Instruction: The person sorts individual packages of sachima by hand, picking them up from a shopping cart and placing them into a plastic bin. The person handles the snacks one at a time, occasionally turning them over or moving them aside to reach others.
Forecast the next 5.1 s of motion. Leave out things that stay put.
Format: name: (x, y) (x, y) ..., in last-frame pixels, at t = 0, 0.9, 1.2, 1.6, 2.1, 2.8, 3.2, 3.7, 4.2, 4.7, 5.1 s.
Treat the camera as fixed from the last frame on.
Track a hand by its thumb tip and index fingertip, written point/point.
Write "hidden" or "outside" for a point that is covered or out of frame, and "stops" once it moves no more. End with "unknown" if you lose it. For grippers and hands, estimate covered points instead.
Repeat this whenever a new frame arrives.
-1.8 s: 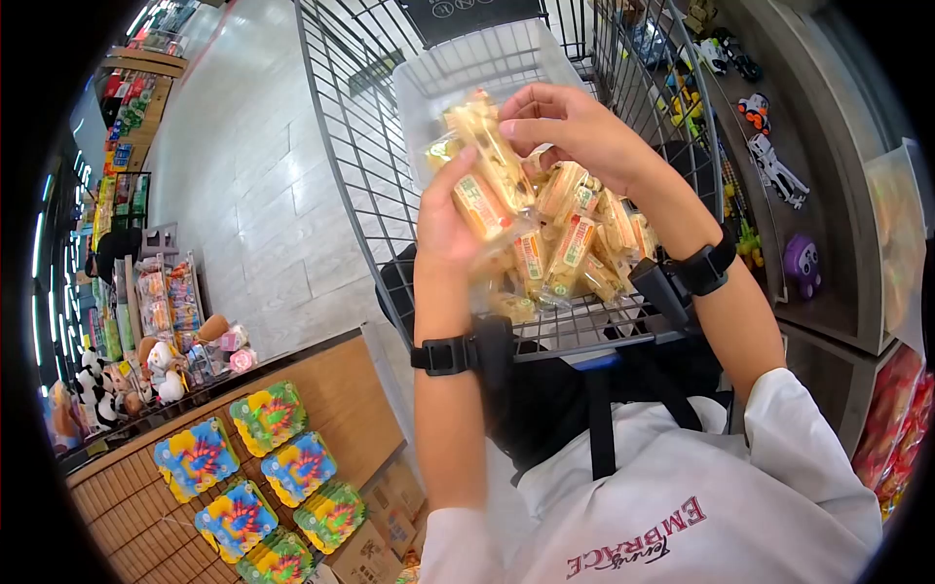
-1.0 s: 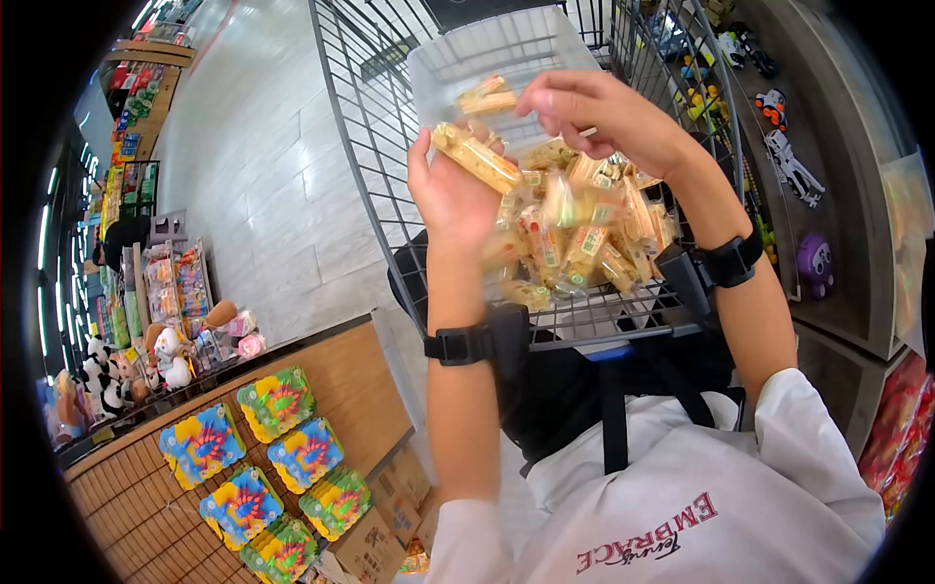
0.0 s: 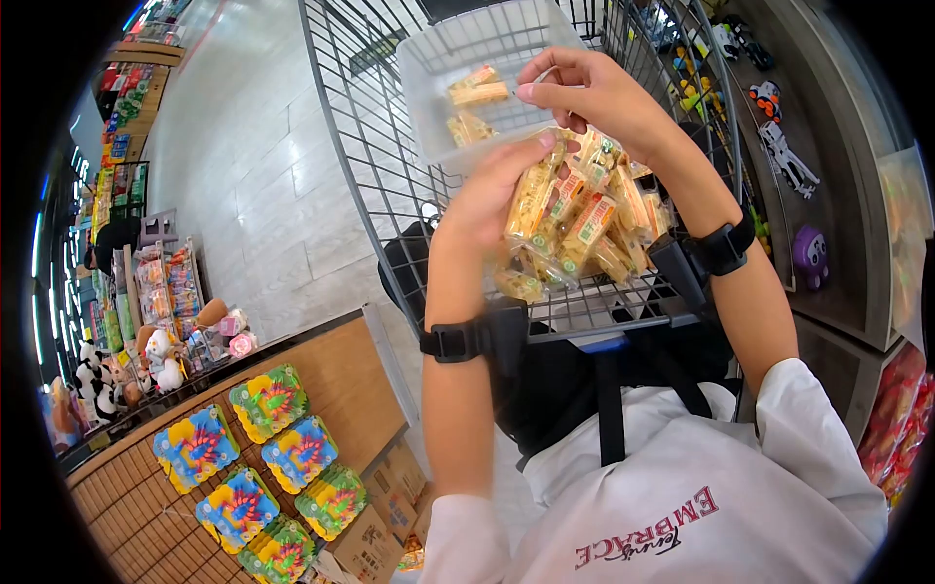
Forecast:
wrapped yellow sachima pack: (472, 80) (472, 80) (472, 80) (472, 80) (472, 141) (440, 89) (429, 85) (429, 72) (512, 80) (526, 109) (517, 156)
wrapped yellow sachima pack: (479, 95) (479, 95) (479, 95) (462, 96) (474, 127) (445, 87) (437, 81) (444, 66) (539, 55) (568, 82) (544, 110)
wrapped yellow sachima pack: (476, 127) (476, 127) (476, 127) (476, 127) (454, 114) (421, 96) (404, 88) (404, 75) (459, 101) (463, 175) (458, 239)
wrapped yellow sachima pack: (460, 133) (460, 133) (460, 133) (460, 133) (443, 143) (411, 99) (397, 95) (395, 78) (411, 89) (449, 196) (455, 274)
left hand: (549, 127)/(574, 137) (567, 152)/(568, 148) (564, 158)/(561, 150) (531, 147)/(530, 137) (520, 135)/(512, 124) (490, 128)/(477, 114) (421, 85)/(383, 79) (463, 71)/(401, 83) (453, 99)/(448, 73) (432, 179)/(462, 139) (458, 277)/(452, 197)
right hand: (522, 92)/(526, 87) (531, 94)/(534, 93) (488, 96)/(489, 59) (467, 115)/(459, 75) (423, 125)/(453, 138) (413, 68)/(413, 87) (411, 56)/(406, 79) (403, 52)/(410, 59) (508, 53)/(506, 47) (552, 84)/(504, 74) (502, 133)/(489, 110)

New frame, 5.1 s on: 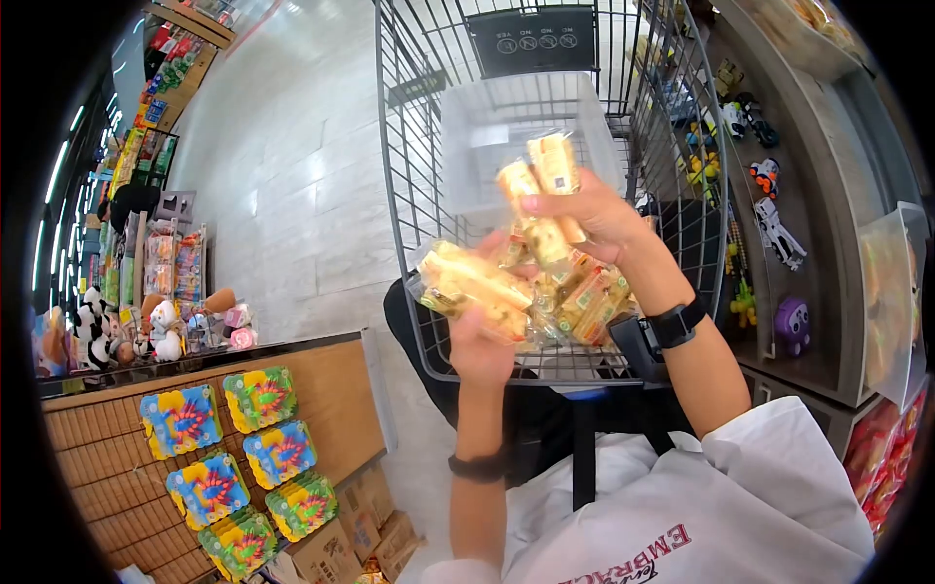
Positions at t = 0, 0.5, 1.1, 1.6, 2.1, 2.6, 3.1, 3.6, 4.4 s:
wrapped yellow sachima pack: (533, 216) (519, 238) (517, 247) (549, 278) (549, 278) hidden hidden hidden hidden
wrapped yellow sachima pack: (560, 181) (546, 198) (542, 203) (520, 214) (528, 212) (508, 265) hidden hidden hidden
wrapped yellow sachima pack: (479, 274) (480, 281) (476, 278) (479, 277) (480, 278) (464, 275) (489, 286) (508, 301) (579, 224)
wrapped yellow sachima pack: (472, 302) (474, 310) (472, 307) (472, 305) (471, 306) (455, 308) (462, 306) (475, 309) (501, 308)
left hand: (474, 304)/(477, 241) (475, 300)/(474, 238) (472, 297)/(481, 244) (467, 292)/(479, 238) (466, 296)/(481, 250) (446, 301)/(445, 239) (437, 293)/(485, 249) (452, 288)/(516, 259) (493, 286)/(520, 258)
right hand: (525, 197)/(517, 175) (522, 210)/(513, 192) (511, 208)/(510, 200) (530, 172)/(503, 187) (535, 173)/(502, 190) (503, 229)/(513, 243) (502, 226)/(521, 245) (513, 221)/(503, 234) (572, 136)/(576, 157)

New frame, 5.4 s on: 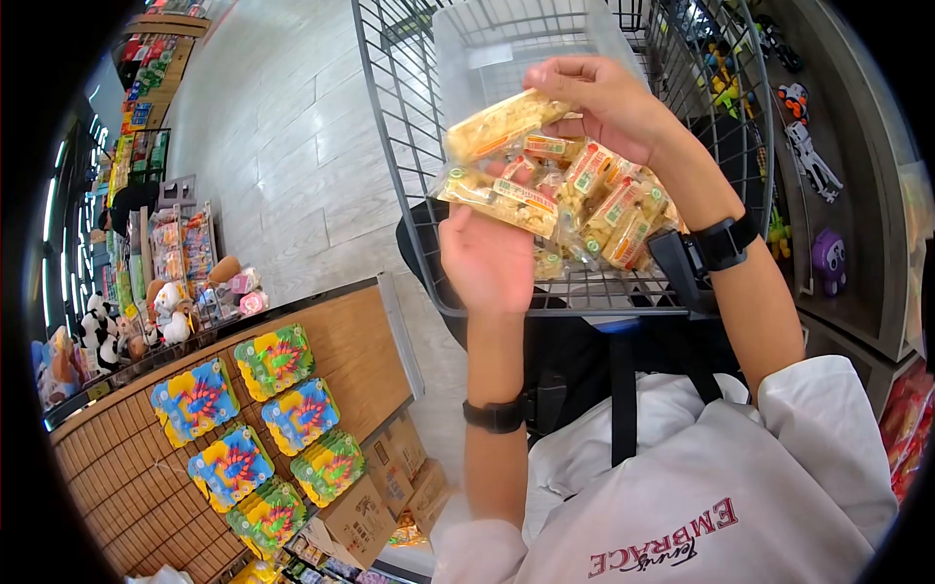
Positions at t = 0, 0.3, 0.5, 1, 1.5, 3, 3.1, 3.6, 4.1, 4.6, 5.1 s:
wrapped yellow sachima pack: (505, 124) (503, 127) (497, 138) (493, 166) (492, 172) (530, 94) (533, 93) (502, 171) (507, 98) (476, 45) (478, 46)
wrapped yellow sachima pack: (500, 200) (497, 200) (497, 204) (495, 209) (493, 210) (483, 198) (479, 197) (489, 192) (512, 121) (483, 53) (485, 57)
left hand: (465, 202)/(473, 157) (462, 202)/(469, 155) (459, 206)/(470, 154) (461, 214)/(467, 155) (459, 214)/(466, 157) (500, 219)/(454, 176) (502, 207)/(451, 174) (489, 185)/(447, 165) (502, 183)/(486, 164) (595, 216)/(587, 184) (600, 218)/(592, 192)
right hand: (533, 67)/(529, 85) (524, 97)/(518, 97) (523, 127)/(508, 113) (539, 176)/(504, 136) (540, 194)/(506, 155) (530, 77)/(521, 59) (538, 74)/(530, 57) (524, 162)/(520, 148) (528, 116)/(506, 82) (484, 50)/(478, 35) (479, 41)/(472, 31)

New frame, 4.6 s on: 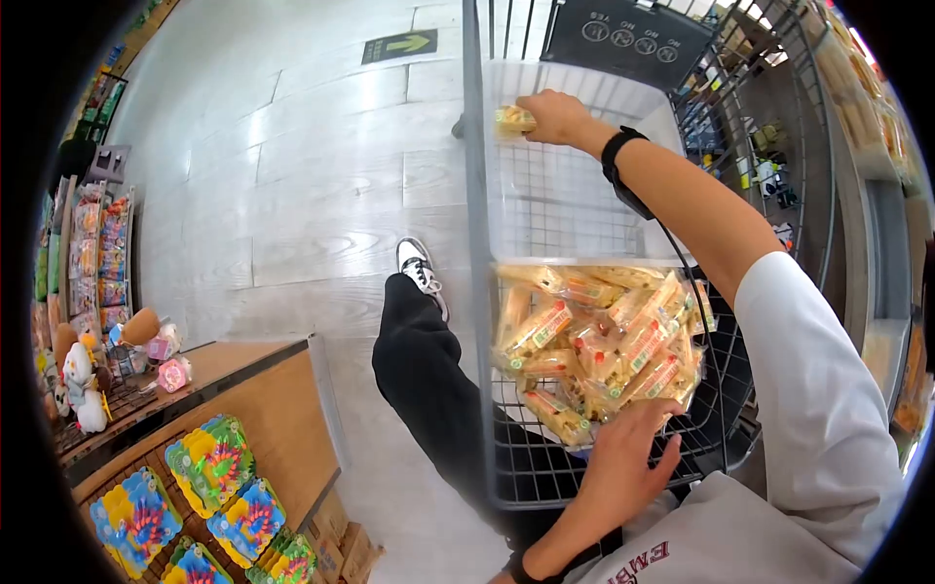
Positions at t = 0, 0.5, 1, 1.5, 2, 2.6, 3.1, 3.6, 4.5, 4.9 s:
wrapped yellow sachima pack: (514, 115) (516, 118) (509, 134) (527, 128) stops
wrapped yellow sachima pack: (514, 126) (515, 132) (509, 151) (524, 151) stops
wrapped yellow sachima pack: hidden hidden hidden hidden hidden (701, 415) (746, 390) (570, 168) (525, 180) (525, 180)
wrapped yellow sachima pack: hidden hidden hidden hidden hidden hidden (685, 403) (663, 373) (650, 362) (617, 186)
wrapped yellow sachima pack: hidden hidden hidden hidden hidden hidden (673, 398) (631, 382) (613, 386) (610, 374)
left hand: (675, 433)/(676, 403) (678, 435)/(676, 408) (672, 428)/(669, 406) (636, 413)/(639, 407) (656, 439)/(650, 379) (671, 447)/(655, 388) (670, 444)/(661, 382) (682, 423)/(644, 374) (661, 394)/(617, 360) (649, 394)/(607, 356)
right hand: (530, 131)/(526, 108) (527, 116)/(524, 101) (527, 154)/(513, 130) (664, 381)/(623, 336) (703, 417)/(666, 358) (712, 440)/(665, 385) (760, 395)/(729, 355) (594, 177)/(590, 152) (682, 381)/(651, 397) (632, 169)/(602, 166)

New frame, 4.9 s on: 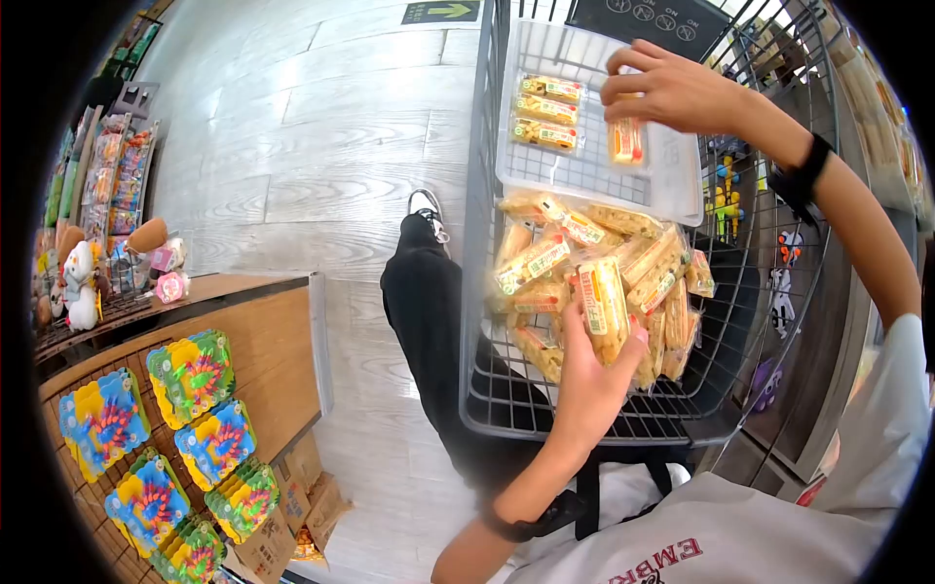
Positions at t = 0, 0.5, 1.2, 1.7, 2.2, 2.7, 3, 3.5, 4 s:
wrapped yellow sachima pack: (627, 134) (554, 162) (544, 158) stops
wrapped yellow sachima pack: (603, 305) (613, 312) (604, 287) (585, 135) (551, 183) stops
left hand: (642, 325)/(602, 287) (644, 335)/(605, 289) (626, 325)/(585, 270) (628, 335)/(591, 283) (643, 348)/(637, 316) (647, 369)/(649, 368) (640, 365)/(642, 362) (644, 355)/(644, 350) (571, 352)/(545, 335)
right hand: (641, 117)/(613, 109) (576, 179)/(558, 150) (611, 183)/(568, 172) (623, 133)/(608, 104) (557, 161)/(552, 140) (546, 292)/(525, 253) (561, 313)/(536, 274) (579, 305)/(540, 274) (632, 305)/(608, 250)

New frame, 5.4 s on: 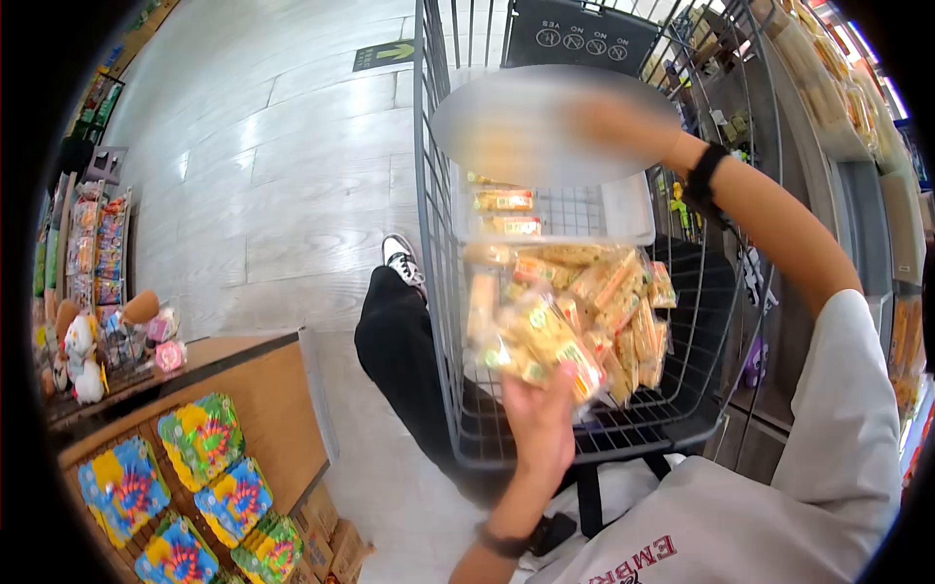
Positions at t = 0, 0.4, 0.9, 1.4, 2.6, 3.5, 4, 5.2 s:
wrapped yellow sachima pack: (557, 342) (571, 361) (541, 337) hidden (563, 149) stops
wrapped yellow sachima pack: (519, 362) (522, 363) (503, 357) (526, 356) (540, 334) (567, 167) stops
left hand: (566, 362)/(533, 329) (570, 366)/(539, 338) (553, 351)/(512, 320) (560, 361)/(527, 331) (574, 352)/(539, 313) (582, 359)/(574, 337) (617, 378)/(610, 332) (607, 340)/(543, 270)
right hand: (584, 140)/(575, 117) (555, 130)/(549, 126) (549, 329)/(558, 292) (579, 140)/(571, 117) (556, 343)/(536, 302) (581, 151)/(572, 143) (578, 166)/(565, 159) (656, 322)/(616, 274)

